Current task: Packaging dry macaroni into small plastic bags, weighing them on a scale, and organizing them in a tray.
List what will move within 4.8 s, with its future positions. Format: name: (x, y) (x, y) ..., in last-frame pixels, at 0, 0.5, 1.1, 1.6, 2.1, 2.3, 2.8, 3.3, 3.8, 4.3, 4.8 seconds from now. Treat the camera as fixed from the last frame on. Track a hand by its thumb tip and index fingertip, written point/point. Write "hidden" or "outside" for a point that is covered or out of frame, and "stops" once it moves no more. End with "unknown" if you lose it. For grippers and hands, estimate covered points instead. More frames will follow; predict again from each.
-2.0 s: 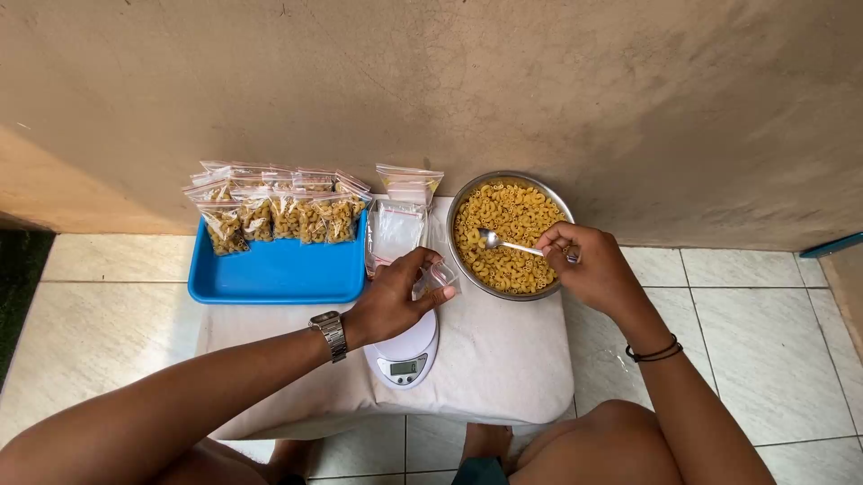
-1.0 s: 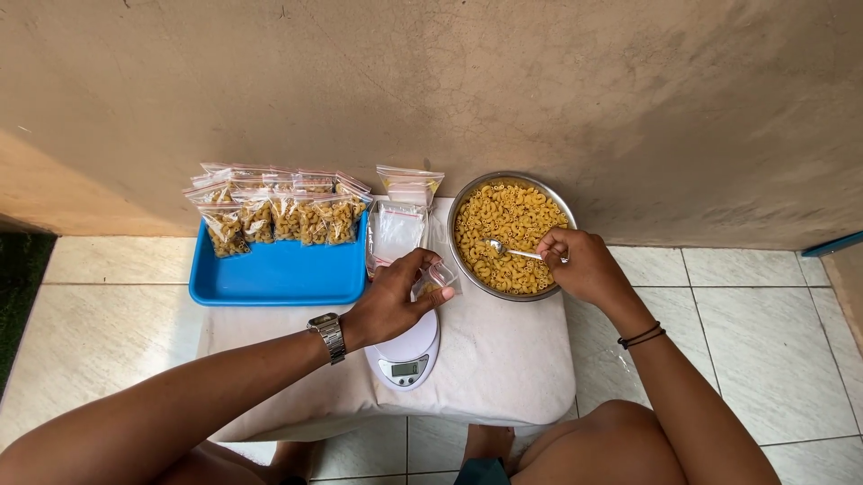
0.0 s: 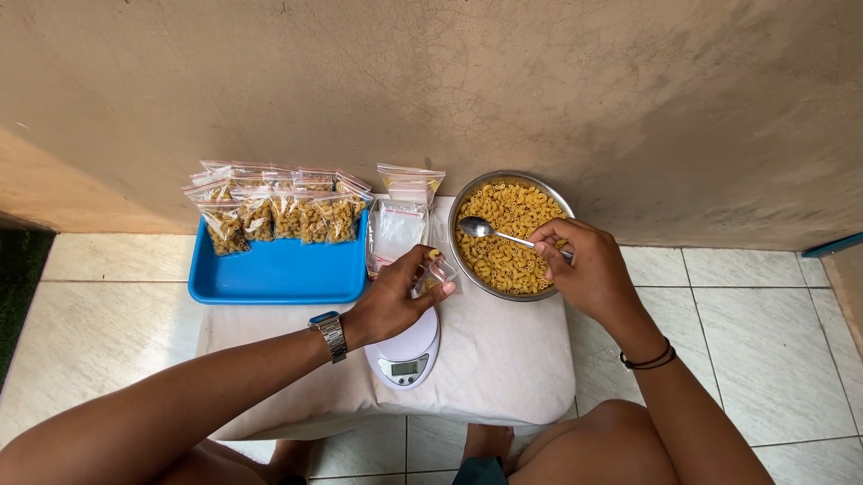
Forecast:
metal spoon: (515, 240) (530, 242) (529, 243) (514, 255) (516, 252) (507, 255) (513, 261) (530, 249) (510, 246) (518, 262) (519, 253)
left hand: (447, 284)/(439, 262) (448, 286)/(442, 259) (450, 286)/(455, 248) (448, 292)/(439, 261) stops
right hand: (545, 248)/(530, 245) (557, 251)/(545, 248) (558, 254)/(544, 249) (543, 267)/(523, 261) (547, 262)/(527, 256) (541, 265)/(518, 257) (543, 269)/(528, 268) (560, 260)/(541, 254) (545, 256)/(529, 252) (546, 269)/(530, 268) (552, 260)/(535, 256)

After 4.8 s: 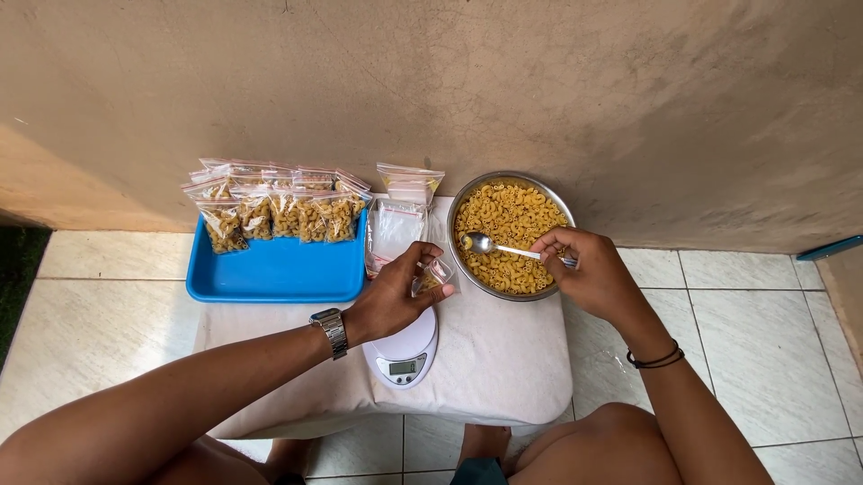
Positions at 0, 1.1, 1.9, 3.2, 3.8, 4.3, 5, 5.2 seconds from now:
metal spoon: (518, 252) (525, 249) (522, 257) (525, 255) (501, 261) (527, 253) (533, 248) (512, 258)
right hand: (551, 259)/(533, 254) (559, 257)/(542, 252) (548, 265)/(533, 264) (554, 264)/(538, 262) (535, 267)/(518, 263) (559, 261)/(548, 261) (561, 257)/(546, 251) (546, 265)/(530, 262)

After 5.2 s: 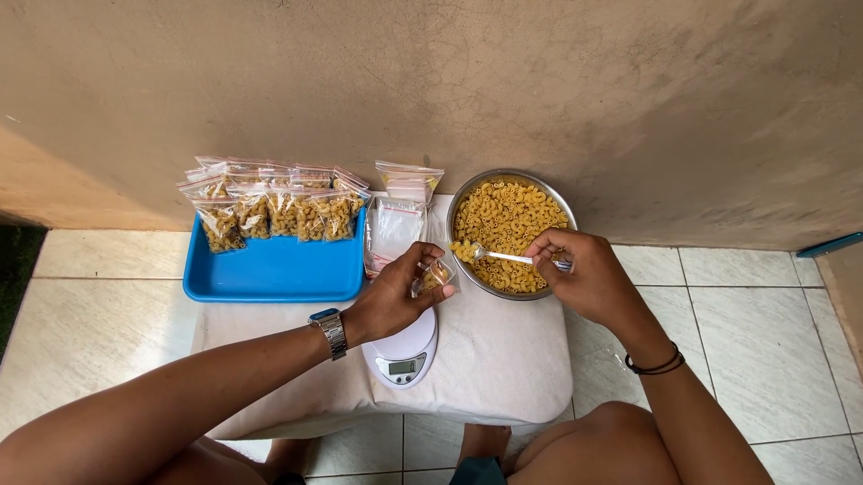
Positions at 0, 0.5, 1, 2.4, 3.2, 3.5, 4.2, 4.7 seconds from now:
small clear zip bag of macaroni: (434, 276) (436, 277) (437, 278) (415, 280) (414, 283) (405, 281) (403, 306) (405, 315)
left hand: (448, 289)/(438, 256) (448, 292)/(440, 259) (450, 294)/(440, 255) (398, 264)/(396, 257) (409, 267)/(407, 269) (399, 265)/(397, 267) (398, 319)/(401, 299) (403, 323)/(404, 290)
right hand: (545, 264)/(529, 262) (542, 256)/(525, 254) (561, 270)/(548, 263) (430, 251)/(418, 266) (426, 273)/(423, 277) (429, 267)/(426, 272) (439, 301)/(439, 306) (442, 332)/(452, 335)

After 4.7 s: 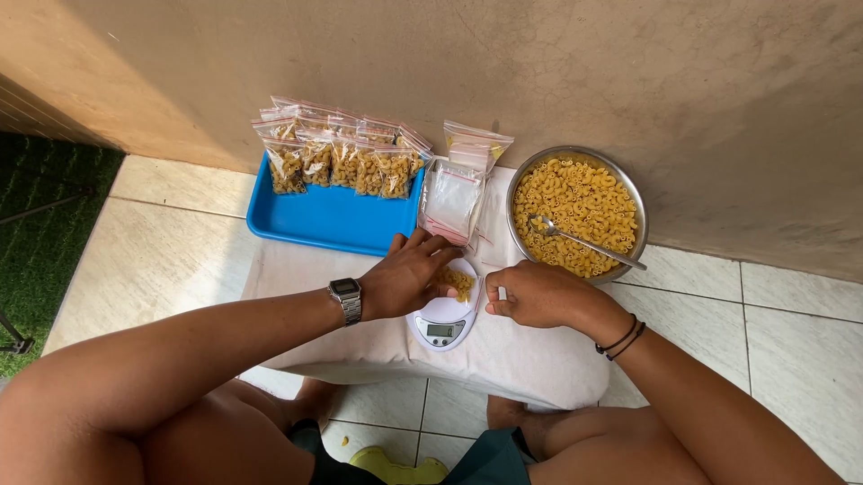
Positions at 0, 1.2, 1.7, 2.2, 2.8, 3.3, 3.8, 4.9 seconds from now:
metal spoon: (587, 245) (587, 245) (587, 245) (587, 245) (587, 245) (582, 244) (587, 219) (526, 247)
small clear zip bag of macaroni: (458, 283) (463, 286) (460, 274) (463, 281) (476, 266) (468, 260) stops
left hand: (456, 290)/(459, 258) (433, 290)/(455, 272) (456, 275)/(451, 277) (460, 279)/(445, 293) (479, 280)/(485, 257) (474, 265)/(483, 251) (482, 284)/(481, 253) (469, 277)/(463, 245)
right hand: (495, 305)/(504, 310) (498, 302)/(499, 310) (488, 290)/(488, 295) (486, 285)/(489, 295) (496, 266)/(496, 278) (612, 261)/(613, 263) (632, 230)/(617, 224) (558, 252)/(539, 250)

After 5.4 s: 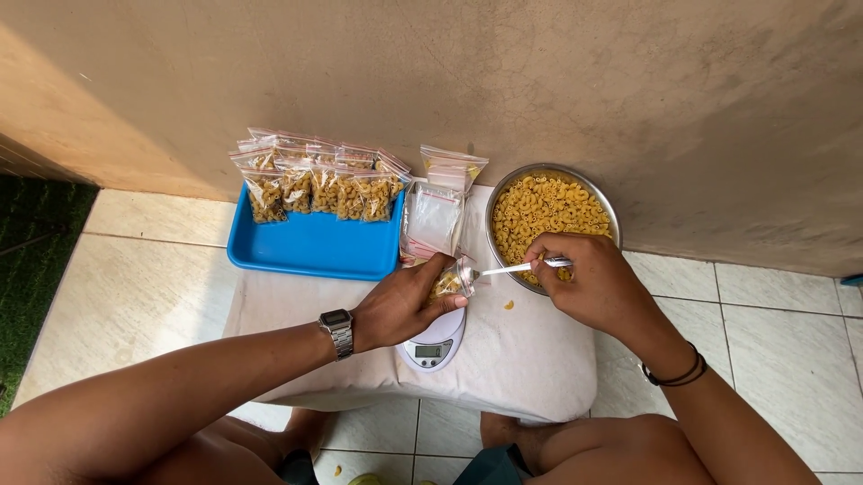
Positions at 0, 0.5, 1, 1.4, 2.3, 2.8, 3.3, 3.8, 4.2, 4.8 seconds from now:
metal spoon: (512, 268) (567, 239) (542, 265) (517, 278) (549, 266) (576, 243) (515, 279) (531, 276) (596, 241) (554, 262)
left hand: (458, 299)/(452, 269) (455, 292)/(454, 265) (466, 298)/(453, 263) (465, 306)/(462, 272) (464, 302)/(462, 269) (467, 305)/(460, 271) (465, 307)/(463, 272) (462, 305)/(462, 274) (459, 277)/(456, 258) (455, 267)/(457, 284)
right hand: (545, 269)/(528, 270) (608, 245)/(592, 239) (589, 269)/(577, 263) (549, 277)/(535, 278) (585, 263)/(571, 265) (620, 252)/(609, 247) (551, 278)/(537, 280) (562, 276)/(551, 277) (634, 258)/(621, 245) (587, 289)/(584, 282)

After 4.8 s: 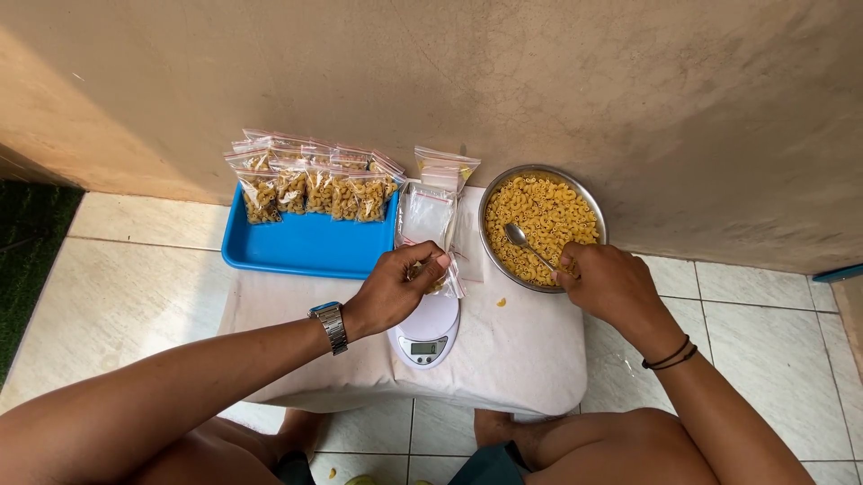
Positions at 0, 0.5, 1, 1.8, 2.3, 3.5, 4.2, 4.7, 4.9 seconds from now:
small clear zip bag of macaroni: (434, 275) (442, 295) (438, 288) (440, 283) (431, 290) (429, 300) (436, 289) (439, 293) (436, 299)
left hand: (444, 261)/(446, 278) (449, 279)/(454, 284) (450, 277)/(452, 285) (436, 300)/(431, 281) (423, 302)/(426, 275) (413, 309)/(422, 277) (424, 300)/(424, 279) (443, 293)/(437, 300) (434, 288)/(430, 297)
right hand: (571, 281)/(568, 274) (465, 297)/(464, 295) (462, 291)/(461, 294) (464, 270)/(462, 273) (437, 309)/(432, 285) (449, 298)/(435, 281) (464, 285)/(456, 286) (452, 284)/(453, 289) (460, 290)/(470, 293)

